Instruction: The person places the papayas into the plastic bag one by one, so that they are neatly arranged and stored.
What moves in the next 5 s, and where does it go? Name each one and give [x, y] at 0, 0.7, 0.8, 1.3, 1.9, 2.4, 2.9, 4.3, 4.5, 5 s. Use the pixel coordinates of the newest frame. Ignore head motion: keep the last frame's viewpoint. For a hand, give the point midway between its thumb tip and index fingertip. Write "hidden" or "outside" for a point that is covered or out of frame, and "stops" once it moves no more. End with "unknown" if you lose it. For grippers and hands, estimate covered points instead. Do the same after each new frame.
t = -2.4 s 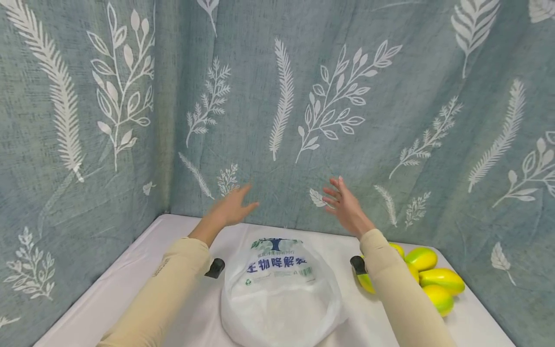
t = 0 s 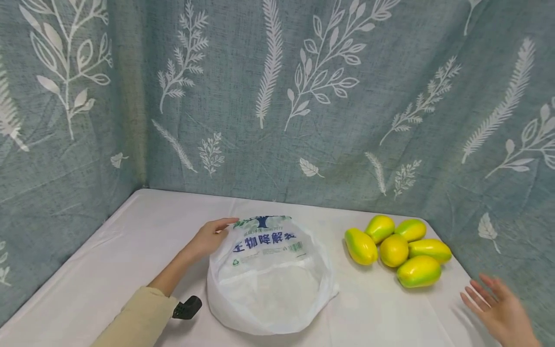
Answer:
yellow-green papaya: [419, 272] [419, 272] [419, 272] [417, 266] [434, 254] [395, 221] [341, 211] [257, 247] stops
right hand: [469, 269] [429, 264] [424, 261] [417, 258] [430, 243] [394, 214] [341, 202] [258, 230] [258, 231] [265, 227]

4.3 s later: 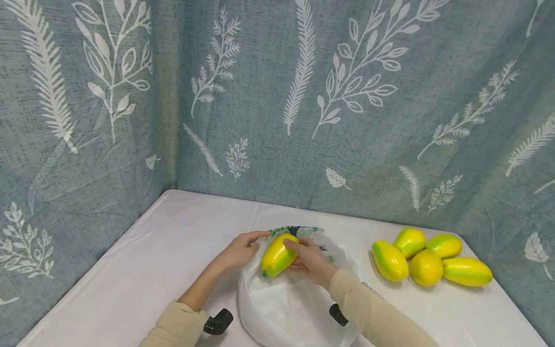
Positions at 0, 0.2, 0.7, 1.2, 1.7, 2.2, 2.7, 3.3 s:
right hand: [281, 238] [281, 239] [288, 235] [318, 214] [363, 214] [388, 226] [411, 239] [425, 252]

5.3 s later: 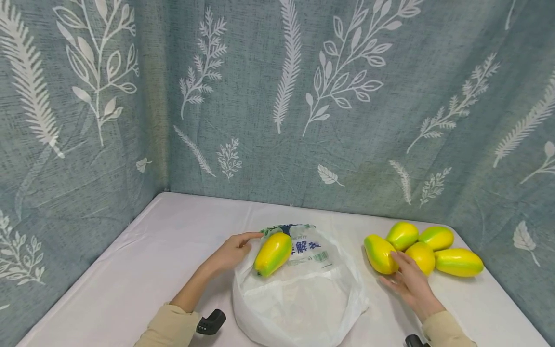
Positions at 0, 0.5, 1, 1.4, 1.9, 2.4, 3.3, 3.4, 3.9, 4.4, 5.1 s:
yellow-green papaya: [381, 254] [381, 255] [379, 256] [378, 252] [372, 240] [359, 242] [339, 252] [336, 254] [313, 272] [287, 291] [266, 300]
right hand: [383, 248] [380, 249] [378, 249] [377, 246] [374, 238] [362, 238] [338, 245] [335, 246] [313, 259] [287, 277] [267, 286]

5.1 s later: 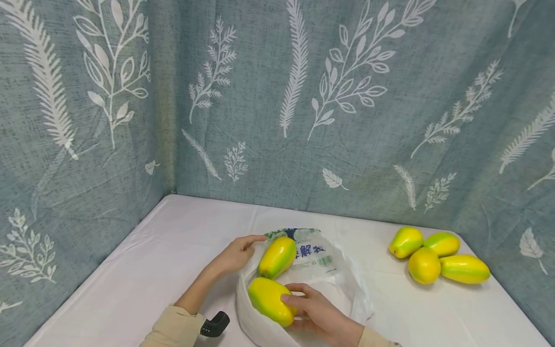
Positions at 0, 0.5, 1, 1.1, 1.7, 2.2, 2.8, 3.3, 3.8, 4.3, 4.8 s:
right hand: [273, 288] [270, 293] [269, 295] [269, 295] [285, 280] [318, 256] [363, 231] [402, 235] [431, 244] [453, 254] [446, 262]

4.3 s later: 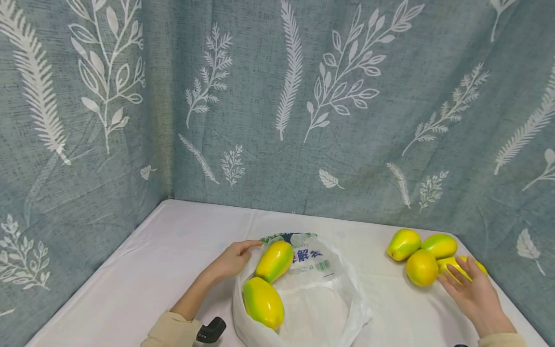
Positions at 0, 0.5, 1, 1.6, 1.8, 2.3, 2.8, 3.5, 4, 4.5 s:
yellow-green papaya: [421, 268] [421, 268] [421, 268] [421, 264] [422, 266] [427, 265] [411, 252] [384, 252] [357, 243] [333, 254]
right hand: [446, 249] [440, 258] [428, 262] [417, 257] [419, 258] [423, 257] [402, 245] [377, 244] [353, 234] [328, 243]

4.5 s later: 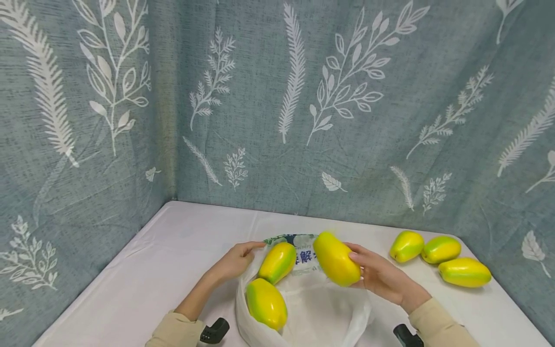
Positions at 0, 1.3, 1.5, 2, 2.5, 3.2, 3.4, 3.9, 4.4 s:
yellow-green papaya: [336, 258] [317, 322] [313, 326] [310, 333] stops
right hand: [331, 246] [303, 298] [300, 303] [295, 313] [298, 306] [319, 261] [330, 247] [367, 228] [399, 225]

